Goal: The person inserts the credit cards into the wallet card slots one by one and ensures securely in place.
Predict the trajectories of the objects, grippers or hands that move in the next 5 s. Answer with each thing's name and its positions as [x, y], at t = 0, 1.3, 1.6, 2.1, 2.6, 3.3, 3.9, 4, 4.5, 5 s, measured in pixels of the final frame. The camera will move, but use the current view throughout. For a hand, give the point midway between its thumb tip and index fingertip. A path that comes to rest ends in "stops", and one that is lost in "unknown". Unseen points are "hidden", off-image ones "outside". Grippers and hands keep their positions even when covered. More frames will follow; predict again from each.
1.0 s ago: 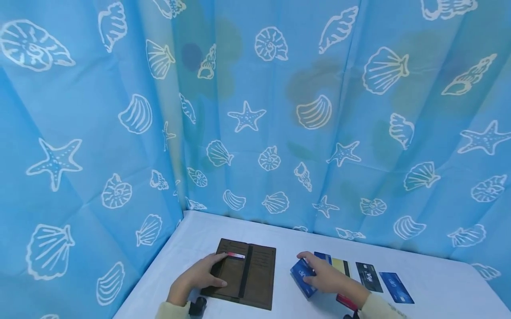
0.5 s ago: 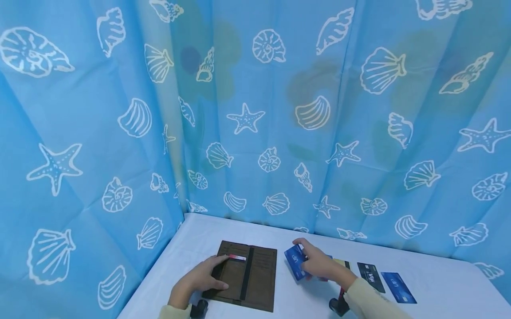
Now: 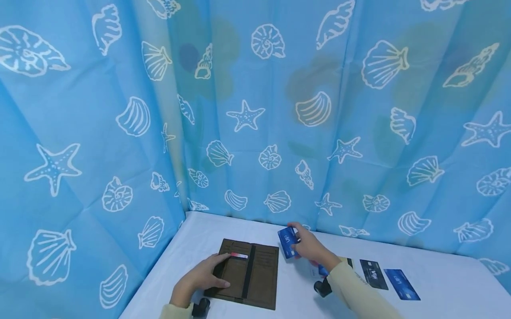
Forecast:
blue VIP card: [289, 242] [265, 233] [255, 234] [250, 238] [247, 240] [241, 240] [242, 242] [242, 244] stops
right hand: [292, 232] [272, 223] [265, 224] [260, 227] [256, 228] [250, 228] [252, 234] [252, 235] [252, 237] [250, 243]

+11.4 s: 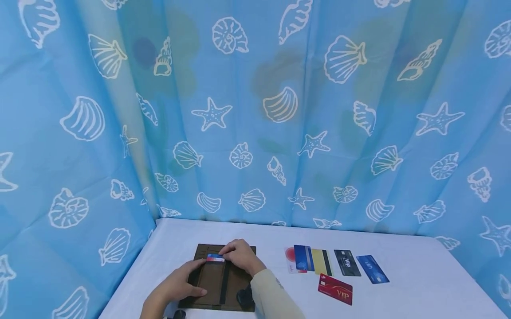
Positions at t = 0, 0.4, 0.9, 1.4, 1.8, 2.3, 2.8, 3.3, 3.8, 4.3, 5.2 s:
right hand: [227, 251] [227, 251] [227, 250] [227, 249] [227, 248] [225, 250] [227, 245] [254, 243] [283, 243] [299, 246] [332, 257]

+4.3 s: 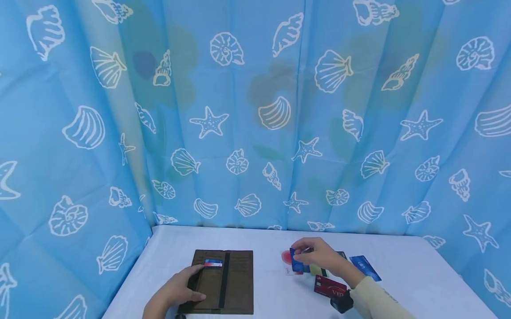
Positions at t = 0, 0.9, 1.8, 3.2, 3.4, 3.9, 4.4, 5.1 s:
right hand: [295, 249] [327, 258] [329, 274] [326, 283] [326, 282] [325, 278] [325, 283] [318, 272]

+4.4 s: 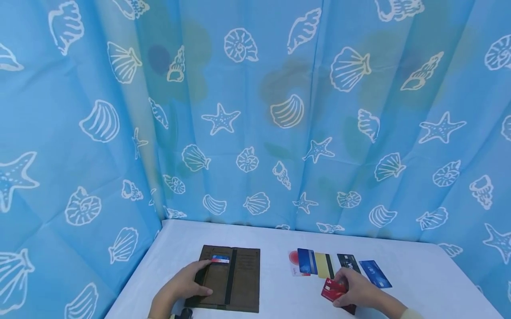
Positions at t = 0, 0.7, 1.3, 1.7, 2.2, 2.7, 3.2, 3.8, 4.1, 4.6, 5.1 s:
red VIP card: [339, 295] [334, 286] [321, 276] [308, 258] [293, 247] [284, 237] [272, 230] [260, 226] [251, 228] [240, 234] [229, 239]
right hand: [333, 286] [326, 274] [317, 261] [305, 246] [292, 233] [285, 223] [274, 218] [264, 215] [257, 216] [249, 222] [241, 227]

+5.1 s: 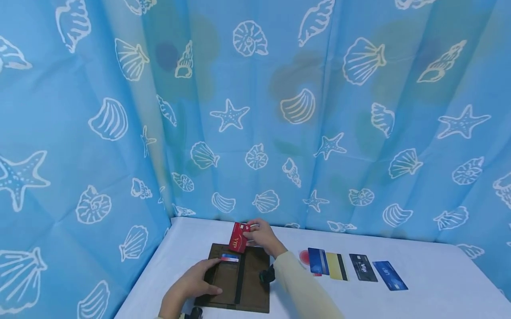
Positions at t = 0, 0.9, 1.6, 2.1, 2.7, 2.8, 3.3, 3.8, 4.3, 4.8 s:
red VIP card: [239, 237] [234, 241] [234, 242] [234, 243] [233, 245] [232, 246] stops
right hand: [250, 225] [246, 232] [242, 234] [241, 235] [240, 238] [240, 240] [240, 242] stops

